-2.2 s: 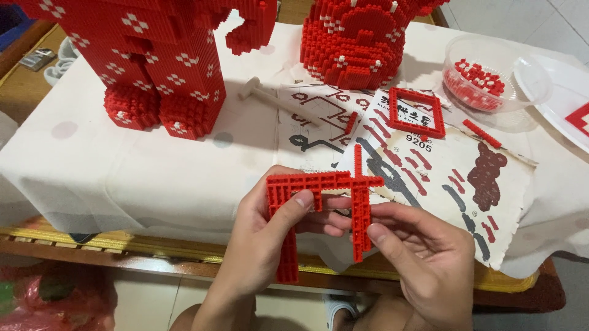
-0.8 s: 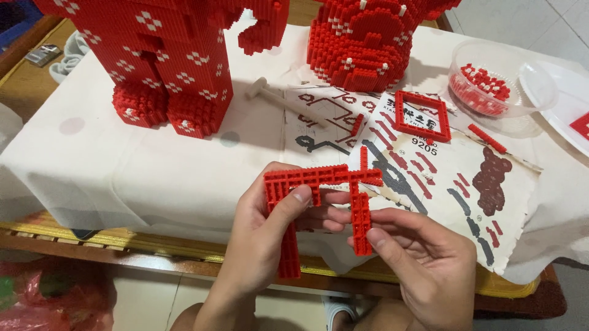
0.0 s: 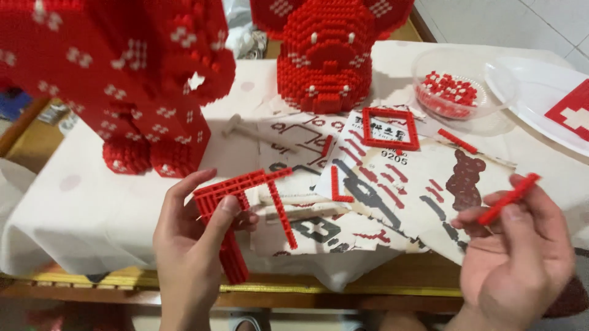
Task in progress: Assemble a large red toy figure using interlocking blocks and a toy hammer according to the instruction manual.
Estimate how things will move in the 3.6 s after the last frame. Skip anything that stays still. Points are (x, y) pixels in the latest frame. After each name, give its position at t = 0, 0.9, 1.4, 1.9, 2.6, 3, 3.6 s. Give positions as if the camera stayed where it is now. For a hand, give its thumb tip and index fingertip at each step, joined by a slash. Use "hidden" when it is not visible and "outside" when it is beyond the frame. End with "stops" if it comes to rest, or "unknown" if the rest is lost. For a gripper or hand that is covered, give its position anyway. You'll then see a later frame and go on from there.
large L-shaped red block assembly: (225, 202) (229, 179) stops
wide red block strip: (508, 200) (586, 237) (584, 236) (584, 235) outside (565, 203) (566, 228)
short red block strip: (327, 147) (305, 145) (361, 146) (360, 155) (331, 145) stops
thin red block strip: (457, 141) (457, 141) (457, 141) (457, 141) (442, 142) (514, 174) (538, 199)
left hand: (230, 198)/(217, 175) (302, 150)/(299, 157) (360, 151)/(368, 156) (357, 160)/(355, 166) (405, 146)/(426, 134) (470, 180)/(487, 168) (527, 227)/(528, 200)
right hand: (508, 212)/(515, 184) outside/(577, 225) outside/(572, 227) outside/(577, 223) outside (573, 218)/(554, 198) (577, 240)/(560, 226)

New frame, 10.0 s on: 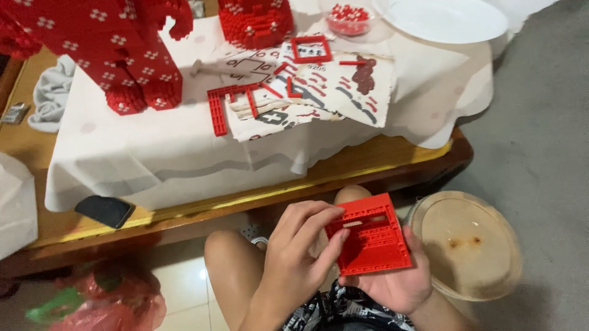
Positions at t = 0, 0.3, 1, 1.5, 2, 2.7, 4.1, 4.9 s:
red block box with white cross: (370, 235) (341, 246) (344, 301) (359, 314) (364, 309) (365, 310) (361, 298) (360, 290)
left hand: (341, 229)/(338, 212) (314, 228)/(314, 224) (327, 277)/(324, 273) (337, 292)/(334, 289) (334, 293)/(339, 292) (334, 295)/(337, 295) (341, 290)/(346, 280) (342, 285)/(340, 279)
right hand: (403, 228)/(350, 223) (366, 241)/(327, 234) (358, 291)/(323, 283) (359, 318)/(332, 294) (362, 315)/(342, 302) (365, 313)/(342, 303) (357, 306)/(336, 296) (357, 303)/(338, 297)

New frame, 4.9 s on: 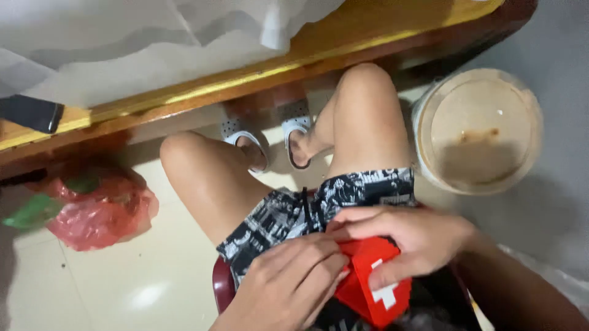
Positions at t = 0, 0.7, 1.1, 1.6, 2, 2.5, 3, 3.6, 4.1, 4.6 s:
red block box with white cross: (373, 280) (358, 279) (346, 223) (355, 230) (357, 225) (347, 223) (339, 245) stops
left hand: (347, 280)/(344, 267) (319, 259)/(318, 240) (318, 213)/(319, 216) (332, 228)/(326, 241) (331, 231)/(323, 245) (340, 250)/(334, 245) (334, 272)/(326, 272) (333, 276)/(323, 275) stops
right hand: (368, 300)/(339, 274) (372, 289)/(328, 231) (344, 257)/(324, 181) (353, 244)/(326, 195) (355, 232)/(325, 196) (338, 228)/(321, 190) (332, 256)/(313, 214) (332, 268)/(310, 217) stops

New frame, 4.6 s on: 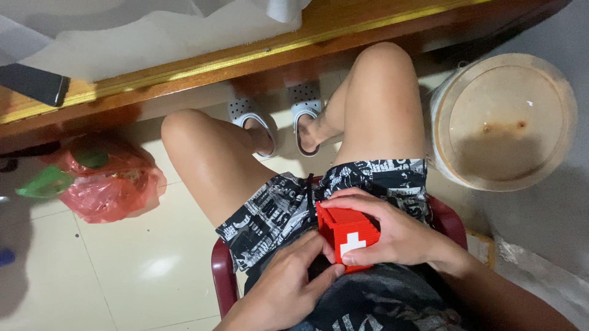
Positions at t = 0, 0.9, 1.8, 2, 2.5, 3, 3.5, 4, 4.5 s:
red block box with white cross: (348, 236) (346, 230) (342, 221) (342, 222) (343, 220) (349, 221) (390, 182) hidden hidden
large rectangular red block frame: hidden hidden hidden hidden hidden (317, 217) (300, 187) (304, 153) (310, 108)
left hand: (342, 267)/(331, 265) (333, 239)/(337, 240) (328, 237)/(321, 231) (326, 234)/(321, 230) (326, 232)/(320, 228) (322, 224)/(317, 222) (297, 213)/(300, 211) unknown
right hand: (344, 258)/(323, 205) (331, 254)/(318, 202) (320, 251)/(316, 195) (321, 249)/(319, 196) (322, 248)/(317, 197) (329, 237)/(323, 191) (383, 193)/(379, 141) unknown

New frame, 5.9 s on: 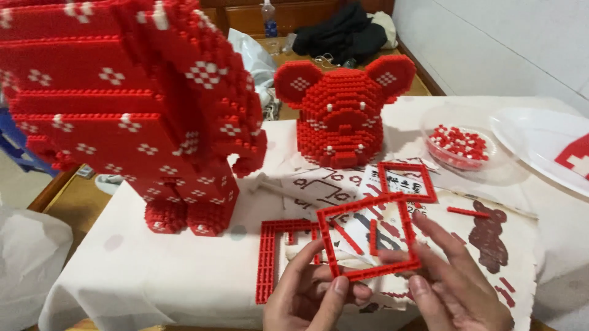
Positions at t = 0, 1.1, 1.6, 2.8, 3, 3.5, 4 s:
large rectangular red block frame: (368, 236) (361, 244) (369, 250) (405, 288) (416, 299) (418, 304) (422, 306)
left hand: (346, 279)/(325, 237) (341, 285)/(328, 258) (348, 287)/(335, 265) (375, 306)/(374, 305) (383, 316)/(379, 315) (381, 323)/(380, 319) (386, 323)/(384, 319)
right hand: (416, 281)/(416, 240) (366, 289)/(356, 277) (366, 284)/(362, 287) (382, 311)/(378, 326) (390, 324)/outside (388, 323)/outside (392, 324)/outside

